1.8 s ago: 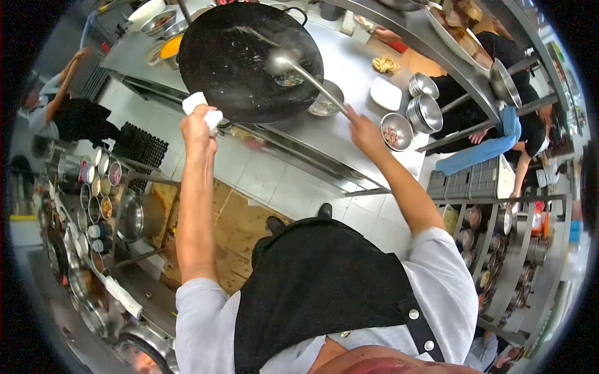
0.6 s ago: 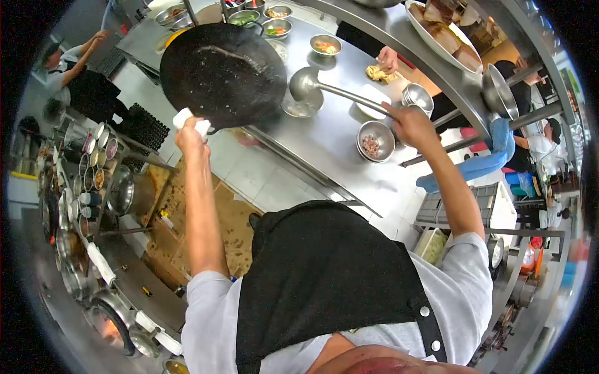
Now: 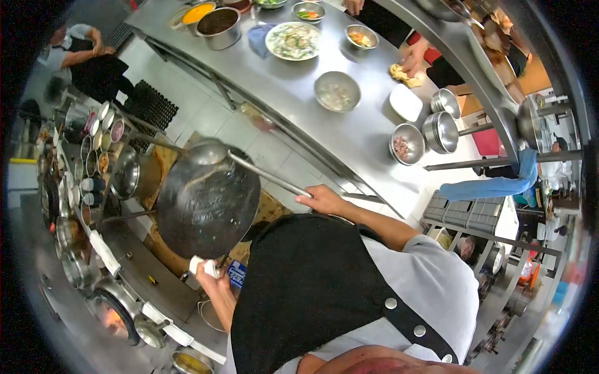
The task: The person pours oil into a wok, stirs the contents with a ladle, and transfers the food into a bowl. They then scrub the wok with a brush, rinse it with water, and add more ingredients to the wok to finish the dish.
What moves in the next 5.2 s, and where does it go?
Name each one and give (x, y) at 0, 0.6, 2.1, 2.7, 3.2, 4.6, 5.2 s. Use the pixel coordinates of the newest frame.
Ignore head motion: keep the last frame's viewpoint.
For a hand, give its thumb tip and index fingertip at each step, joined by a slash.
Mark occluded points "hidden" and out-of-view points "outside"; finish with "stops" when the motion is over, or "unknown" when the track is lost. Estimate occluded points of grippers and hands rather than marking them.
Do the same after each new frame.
large black wok: (208, 201) (135, 269) (117, 320) stops
long steel ladle with wooden grip: (257, 171) (116, 242) (85, 310) (74, 298) (55, 284) (65, 273) (69, 294)
folded white cloth: (205, 267) (149, 317) (119, 328) (115, 318) (122, 302) (123, 321) (109, 314)
left hand: (202, 258)/(204, 258) (145, 311)/(147, 312) (117, 327)/(119, 327) (115, 327)/(115, 320) (117, 298)/(122, 300) (118, 314)/(123, 320) (111, 314)/(110, 317)
right hand: (296, 196)/(307, 198) (134, 238)/(146, 231) (83, 307)/(83, 306) (68, 283)/(72, 284) (60, 287)/(58, 284) (70, 272)/(68, 270) (66, 285)/(67, 285)

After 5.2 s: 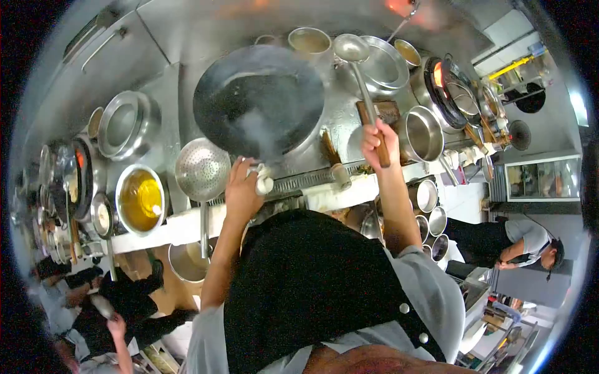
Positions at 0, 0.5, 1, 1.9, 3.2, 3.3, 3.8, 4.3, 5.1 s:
long steel ladle with wooden grip: (366, 95) (376, 91) (381, 82) (392, 80) (262, 143) (253, 142) (249, 140) (248, 144) (215, 148)
folded white cloth: (262, 179) (243, 206) (252, 229) (252, 218) (257, 191) (237, 187) (245, 188) (239, 189) (228, 222)
bamboo wok brush: (335, 160) (335, 160) (335, 160) (335, 160) (333, 161) (333, 159) (290, 98) (255, 97) (292, 132)
left hand: (259, 184)/(256, 172) (246, 206)/(238, 197) (258, 230)/(248, 222) (259, 225)/(244, 213) (248, 177)/(266, 173) (232, 174)/(249, 172) (245, 176)/(256, 174) (236, 179)/(247, 174) (227, 232)/(219, 221)
right hand: (382, 117)/(380, 125) (378, 114)/(376, 105) (386, 84)/(386, 89) (386, 102)/(386, 95) (334, 168)/(343, 153) (334, 170)/(338, 153) (299, 117)/(300, 103) (274, 96)/(271, 92) (297, 123)/(302, 120)

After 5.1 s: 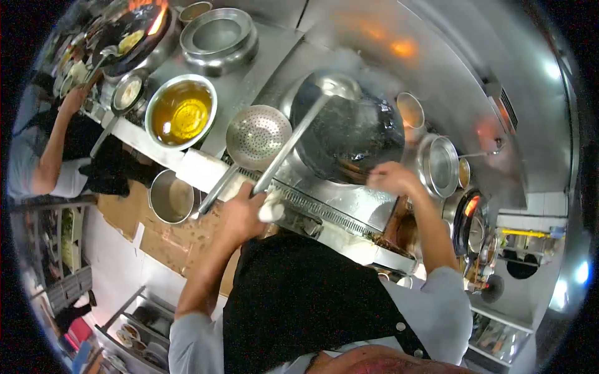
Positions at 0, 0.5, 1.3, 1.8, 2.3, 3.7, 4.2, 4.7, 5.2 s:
long steel ladle with wooden grip: (298, 134) (243, 175) (237, 173) stops
folded white cloth: (271, 208) (239, 225) (311, 180) (305, 158) stops
bamboo wok brush: (361, 174) (333, 131) (345, 93) (333, 127) (334, 95) (347, 93) (334, 102) (373, 113) (370, 107)
left hand: (261, 214)/(264, 200) (247, 234)/(241, 222) (307, 162)/(309, 169) (312, 157)/(296, 151) stops
right hand: (375, 173)/(377, 172) (338, 133)/(344, 132) (337, 104)/(339, 104) (338, 127)/(335, 126) (329, 97)/(334, 103) (350, 106)/(351, 109) (330, 112)/(334, 111) (381, 124)/(385, 119) (384, 117)/(384, 112)

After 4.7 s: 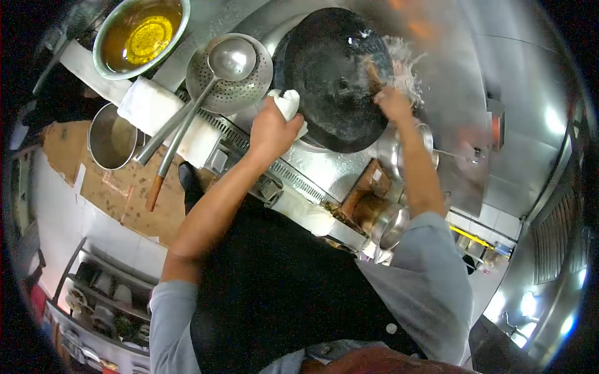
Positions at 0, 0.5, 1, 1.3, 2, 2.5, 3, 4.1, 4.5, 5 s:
large black wok: (339, 80) (337, 79) (338, 78) (341, 77) (348, 80) (348, 79) (351, 82) (353, 88) (344, 81) (344, 75)
folded white cloth: (288, 108) (289, 106) (289, 105) (289, 108) (288, 113) (290, 109) (288, 113) (284, 104) (274, 79) (281, 33)
bamboo wok brush: (376, 79) (373, 72) (376, 106) (350, 46) (346, 107) (373, 88) (351, 109) (417, 152) (356, 203) (313, 284)
left hand: (299, 115)/(275, 101) (295, 115)/(272, 102) (298, 112)/(274, 102) (299, 112)/(275, 101) (305, 115)/(285, 107) (304, 113)/(284, 103) (300, 113)/(288, 107) (301, 87)/(297, 100) (286, 85)/(287, 86) (287, 48)/(287, 41)
right hand: (380, 95)/(385, 90) (384, 88)/(384, 83) (378, 117)/(379, 111) (343, 53)/(344, 51) (349, 127)/(352, 124) (370, 104)/(372, 100) (356, 125)/(356, 122) (411, 157)/(412, 156) (341, 212)/(348, 206) (297, 292)/(304, 288)

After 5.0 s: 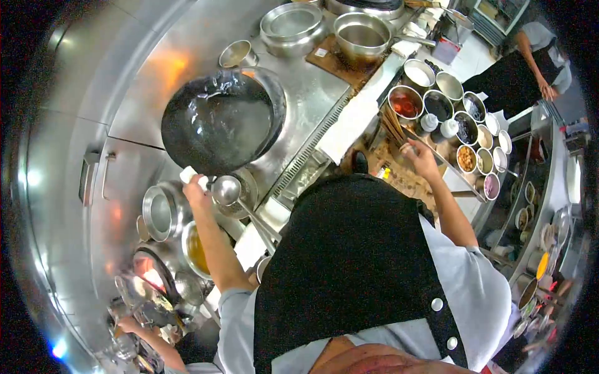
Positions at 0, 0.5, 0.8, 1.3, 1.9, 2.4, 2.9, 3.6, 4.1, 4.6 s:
large black wok: (219, 123) (211, 117) (223, 114) (227, 139) (231, 114) (231, 114) (231, 114) (226, 126) (228, 126) (216, 125)
long steel ladle with wooden grip: (253, 220) (253, 220) (253, 220) (253, 220) (253, 220) (256, 204) (290, 52) (258, 32) (275, 45) (291, 60)
folded white cloth: (193, 178) (183, 171) (192, 161) (199, 194) (270, 196) (313, 246) (287, 191) (253, 151) stops
bamboo wok brush: (396, 131) (352, 97) (249, 67) (294, 58) (325, 105) stops
left hand: (200, 173)/(198, 172) (189, 169)/(187, 167) (202, 161)/(191, 163) (208, 186)/(205, 186) (273, 188)/(260, 195) (320, 243)/(311, 236) (270, 185)/(276, 178) (249, 144)/(254, 149) (255, 141)/(257, 145) (285, 208)/(276, 209)
right hand: (406, 149)/(410, 138) (364, 106)/(368, 92) (247, 68)/(249, 66) (302, 67)/(304, 62) (317, 126)/(314, 120) (278, 213)/(277, 208) (310, 64)/(310, 58) (260, 49)/(259, 49) (232, 71)/(233, 72) (320, 61)/(318, 64)

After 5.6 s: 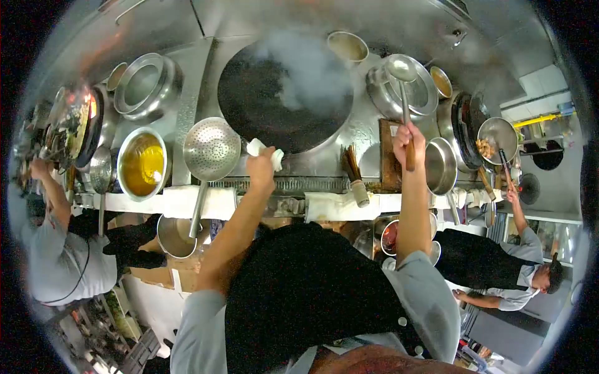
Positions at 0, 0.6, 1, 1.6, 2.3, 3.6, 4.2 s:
long steel ladle with wooden grip: (405, 110) (380, 115) (415, 103) (379, 119) hidden hidden (378, 203)
folded white cloth: (265, 154) (228, 243) (233, 249) (239, 257) (269, 326) (289, 351) (209, 290)
bamboo wok brush: (356, 177) (356, 177) (356, 177) (356, 177) hidden hidden (358, 191)
left hand: (272, 144)/(272, 147) (232, 241)/(225, 235) (247, 284)/(244, 289) (243, 261)/(240, 261) (272, 328)/(269, 327) (289, 347)/(291, 347) (203, 282)/(208, 276)
right hand: (410, 120)/(407, 120) (382, 142)/(381, 137) (410, 102)/(408, 108) (389, 132)/(390, 135) (360, 181)/(363, 169) (261, 305)/(254, 297) (361, 198)/(363, 194)

